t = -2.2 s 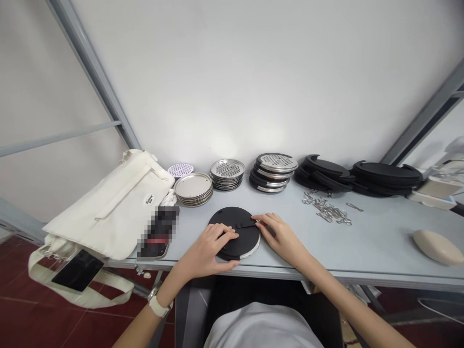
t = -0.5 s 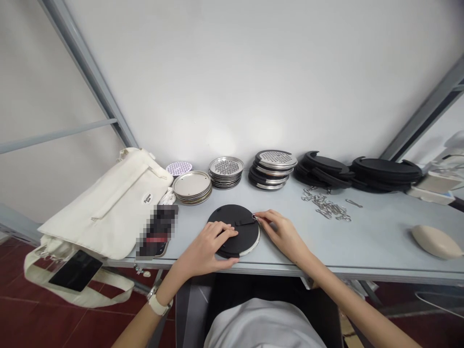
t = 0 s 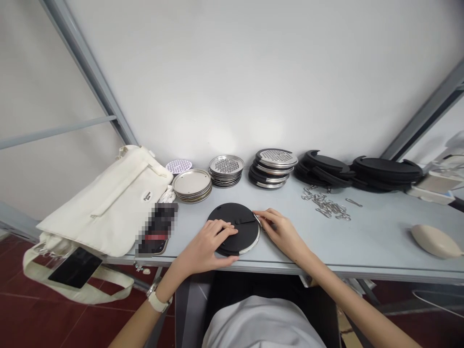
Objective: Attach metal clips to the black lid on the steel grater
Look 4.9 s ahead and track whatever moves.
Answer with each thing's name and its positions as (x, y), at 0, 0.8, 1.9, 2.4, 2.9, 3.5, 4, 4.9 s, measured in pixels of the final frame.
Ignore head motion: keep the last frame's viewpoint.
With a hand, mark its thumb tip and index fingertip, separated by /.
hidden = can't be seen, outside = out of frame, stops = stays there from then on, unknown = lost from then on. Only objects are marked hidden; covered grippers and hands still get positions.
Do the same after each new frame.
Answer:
left hand: (235, 257)/(240, 233) (235, 257)/(240, 233) (234, 258)/(239, 237) (231, 258)/(240, 238) (226, 256)/(234, 234) (227, 249)/(235, 232) (229, 244)/(236, 234) (230, 255)/(237, 234)

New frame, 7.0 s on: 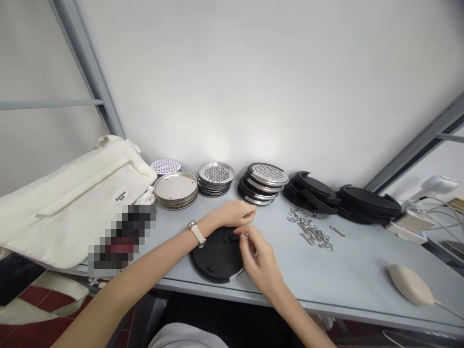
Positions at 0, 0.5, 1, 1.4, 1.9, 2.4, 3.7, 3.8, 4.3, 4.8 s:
small metal clip: hidden hidden hidden (245, 215) (243, 223) (242, 228) (241, 230) (241, 230) (245, 233) (247, 237)
left hand: (252, 216)/(250, 218) (253, 220)/(250, 223) (247, 208)/(248, 203) (237, 234)/(238, 223) (243, 243)/(241, 227) (243, 244)/(243, 228) (242, 239)/(238, 232) stops
right hand: (244, 236)/(235, 235) (196, 225)/(199, 228) (223, 204)/(223, 204) (253, 214)/(247, 217) (248, 225)/(245, 227) (247, 231)/(244, 233) (245, 233)/(248, 241) (245, 233)/(248, 241) (250, 232)/(245, 229) (158, 234)/(162, 234)

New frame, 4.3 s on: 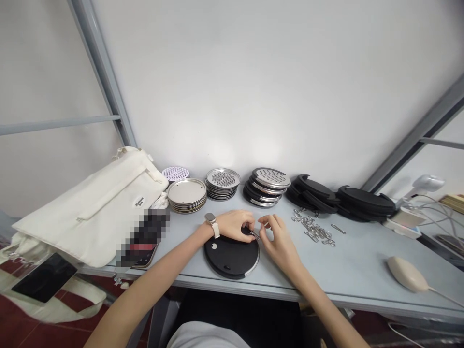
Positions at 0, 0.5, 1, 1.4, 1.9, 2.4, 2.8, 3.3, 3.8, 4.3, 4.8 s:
small metal clip: (254, 232) (256, 236) (255, 234) (261, 237) (265, 237) (267, 234) (268, 234) (265, 214) (258, 213) (249, 214) (260, 225)
left hand: (252, 240)/(249, 233) (253, 240)/(250, 233) (253, 240)/(249, 233) (253, 239)/(249, 235) (262, 238)/(267, 234) (266, 239)/(268, 238) (268, 236)/(268, 239) (267, 211)/(267, 214) (259, 207)/(256, 209) (249, 212)/(247, 214) (255, 241)/(247, 230)
right hand: (260, 230)/(255, 228) (177, 234)/(180, 235) (179, 244)/(177, 243) (178, 246)/(177, 244) (179, 248)/(181, 245) (189, 250)/(192, 242) (188, 255)/(189, 242) (176, 261)/(179, 243) (165, 260)/(166, 251) (254, 217)/(252, 220) (265, 227)/(268, 239)

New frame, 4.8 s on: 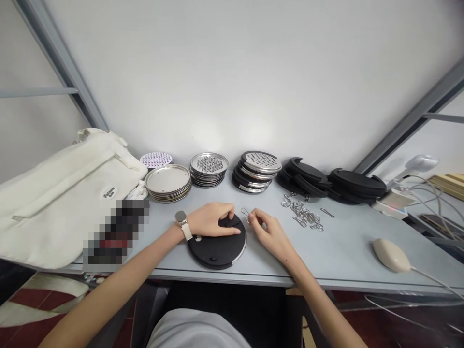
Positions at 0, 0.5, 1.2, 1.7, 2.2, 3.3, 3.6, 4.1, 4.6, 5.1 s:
small metal clip: (245, 213) (241, 221) stops
right hand: (250, 215)/(253, 227) (244, 221)/(248, 234) (241, 224)/(243, 237) stops

